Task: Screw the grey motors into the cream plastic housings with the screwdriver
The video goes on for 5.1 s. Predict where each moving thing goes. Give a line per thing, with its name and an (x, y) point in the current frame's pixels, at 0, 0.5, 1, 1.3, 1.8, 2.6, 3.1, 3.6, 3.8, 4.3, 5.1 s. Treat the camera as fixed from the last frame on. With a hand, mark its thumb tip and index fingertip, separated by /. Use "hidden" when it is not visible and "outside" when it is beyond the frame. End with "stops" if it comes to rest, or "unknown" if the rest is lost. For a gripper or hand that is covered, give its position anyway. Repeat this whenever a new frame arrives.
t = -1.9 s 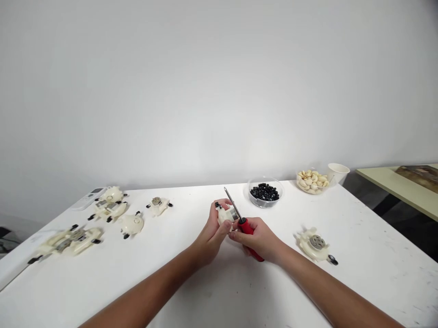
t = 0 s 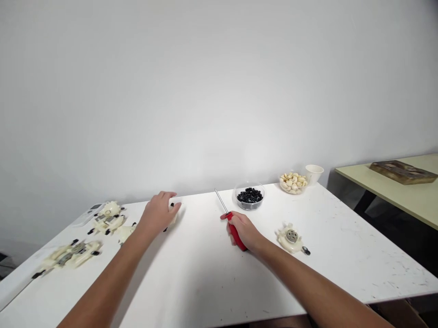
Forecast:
red-handled screwdriver: (231, 220) (227, 220) (220, 236) (208, 245) (318, 254) (258, 187) (257, 185) (241, 196) (242, 195) (237, 194) (221, 213)
cream housing with grey motor: (172, 213) (181, 211) stops
cream housing with grey motor: (291, 240) (291, 240) (291, 240) (291, 240) (268, 237) (221, 232) (213, 225) stops
small black clip: hidden hidden hidden hidden hidden (220, 221) (214, 215) (219, 217) (218, 216) (214, 214) hidden
left hand: (181, 203)/(179, 199) (251, 198)/(248, 198) (245, 195)/(245, 195) (270, 207)/(268, 208) unknown
right hand: (229, 222)/(222, 222) (227, 240)/(220, 221) (231, 259)/(217, 235) (222, 259)/(209, 242) (344, 223)/(317, 215) (271, 179)/(268, 189) (278, 178)/(268, 188) (263, 188)/(254, 196) (264, 187)/(255, 196) (255, 200)/(253, 195) (234, 224)/(230, 217)

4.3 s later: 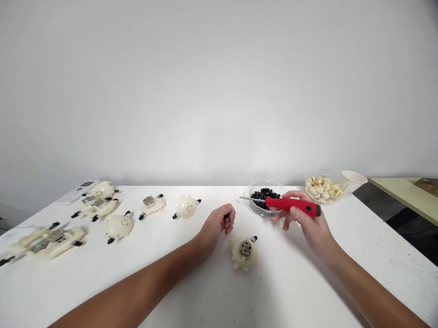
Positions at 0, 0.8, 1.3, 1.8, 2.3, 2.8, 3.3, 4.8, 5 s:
red-handled screwdriver: (275, 202) (249, 229) (253, 233) stops
small black clip: (227, 216) hidden hidden (248, 218) (252, 224) (254, 226) (255, 229) (253, 224) (253, 225)
left hand: (231, 211)/(228, 223) (251, 221)/(250, 235) (247, 217)/(253, 229) (247, 221)/(253, 215) (251, 228)/(253, 222) (253, 232)/(254, 226) (255, 233)/(254, 230) (253, 230)/(251, 225) (254, 232)/(252, 227)
right hand: (289, 209)/(283, 201) (254, 235)/(250, 225) (262, 227)/(255, 223) (256, 229)/(251, 230) (258, 229)/(256, 232) (257, 230)/(257, 231) (257, 232)/(258, 235) (258, 228)/(256, 224) (259, 228)/(256, 225)

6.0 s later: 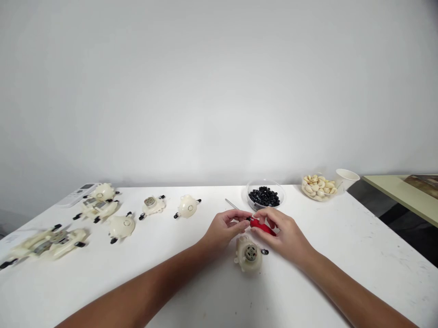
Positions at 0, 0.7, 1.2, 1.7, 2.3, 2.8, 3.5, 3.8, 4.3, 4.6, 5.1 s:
red-handled screwdriver: (253, 222) (253, 222) (253, 222) (253, 222) (253, 222) (253, 222) (249, 230) (262, 216) stops
small black clip: (249, 219) (252, 221) (252, 223) (251, 224) (252, 224) (252, 224) (229, 207) (218, 205) (218, 208) stops
left hand: (251, 224)/(252, 217) (251, 221)/(255, 220) (253, 226)/(253, 226) (252, 225)/(253, 229) (252, 226)/(253, 231) (253, 227)/(253, 231) (229, 208)/(229, 207) (217, 207)/(220, 206) (217, 208)/(220, 211) stops
right hand: (255, 227)/(256, 223) (259, 223)/(254, 220) (258, 224)/(253, 222) (258, 226)/(253, 225) (258, 226)/(253, 228) (258, 227)/(251, 226) (258, 235)/(258, 229) (278, 217)/(277, 205) (279, 217)/(280, 208) stops

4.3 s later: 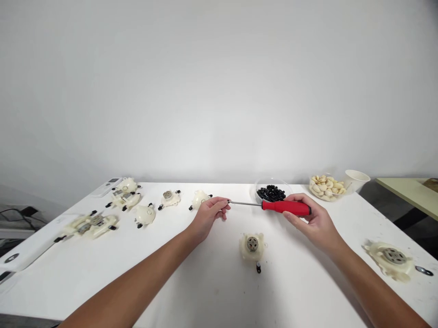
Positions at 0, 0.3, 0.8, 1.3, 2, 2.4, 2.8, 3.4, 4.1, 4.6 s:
red-handled screwdriver: (269, 206) (270, 205) (270, 205) (268, 205) (268, 205) (267, 205) (271, 206) (270, 207) (264, 208) (254, 217)
small black clip: (229, 201) (230, 202) (230, 202) (230, 201) (229, 202) (229, 201) (233, 204) (232, 203) (236, 208) (248, 222)
left hand: (228, 201)/(230, 204) (229, 203)/(231, 205) (229, 202)/(231, 204) (229, 202)/(231, 204) (230, 203)/(231, 204) (229, 202)/(231, 204) (231, 204)/(232, 205) (231, 204)/(232, 205) (237, 211)/(237, 209) (247, 224)/(248, 226)
right hand: (286, 211)/(286, 203) (286, 210)/(288, 202) (287, 210)/(288, 202) (287, 212)/(288, 203) (290, 202)/(291, 211) (289, 203)/(292, 212) (291, 199)/(298, 215) (289, 200)/(298, 217) (277, 216)/(277, 208) (259, 228)/(252, 219)

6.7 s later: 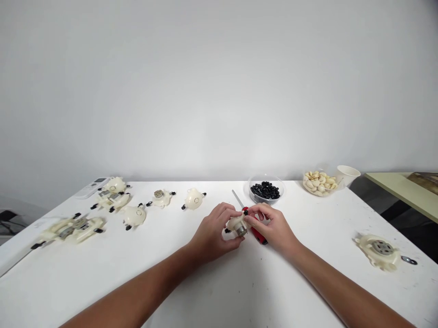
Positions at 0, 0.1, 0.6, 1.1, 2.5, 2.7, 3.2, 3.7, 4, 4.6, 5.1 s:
red-handled screwdriver: (248, 214) (248, 214) (248, 214) (248, 214) (248, 214) (248, 214) (248, 214) (248, 214) (248, 214) (243, 206) (261, 193)
cream housing with grey motor: (237, 226) (238, 227) (240, 230) (239, 229) (239, 232) (239, 232) (239, 234) (239, 234) (239, 233) (223, 207) (219, 203)
small black clip: (245, 213) (245, 213) (244, 215) (243, 216) (242, 216) (241, 216) (241, 217) (241, 217) (240, 217) (219, 192) (215, 190)
left hand: (239, 237)/(243, 219) (241, 237)/(243, 220) (251, 248)/(239, 225) (239, 218)/(240, 221) (240, 216)/(238, 221) (239, 217)/(238, 221) (240, 219)/(239, 222) (239, 221)/(239, 222) (239, 220)/(237, 223) (219, 195)/(220, 202) (214, 191)/(219, 197)
right hand: (246, 217)/(247, 217) (246, 217)/(247, 217) (245, 220)/(245, 219) (247, 219)/(241, 221) (245, 217)/(247, 224) (245, 218)/(247, 223) (245, 219)/(246, 225) (245, 220)/(247, 226) (245, 219)/(247, 223) (258, 214)/(256, 204) (281, 193)/(282, 189)

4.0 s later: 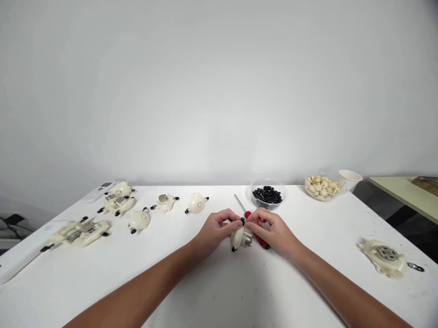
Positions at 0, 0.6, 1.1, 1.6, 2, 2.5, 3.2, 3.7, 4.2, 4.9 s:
red-handled screwdriver: (250, 219) (245, 210) (263, 197) (261, 200) stops
cream housing with grey motor: (242, 237) (226, 211) stops
small black clip: (243, 220) (221, 197) stops
left hand: (242, 224)/(240, 227) (222, 199)/(223, 206) (217, 195)/(222, 201) stops
right hand: (248, 222)/(249, 227) (261, 218)/(259, 208) (282, 197)/(284, 193) (280, 202)/(282, 196) (279, 203)/(281, 196) (279, 203)/(281, 196) (280, 198)/(285, 208) (283, 197)/(285, 203) (283, 196)/(292, 211) (277, 196)/(276, 194)

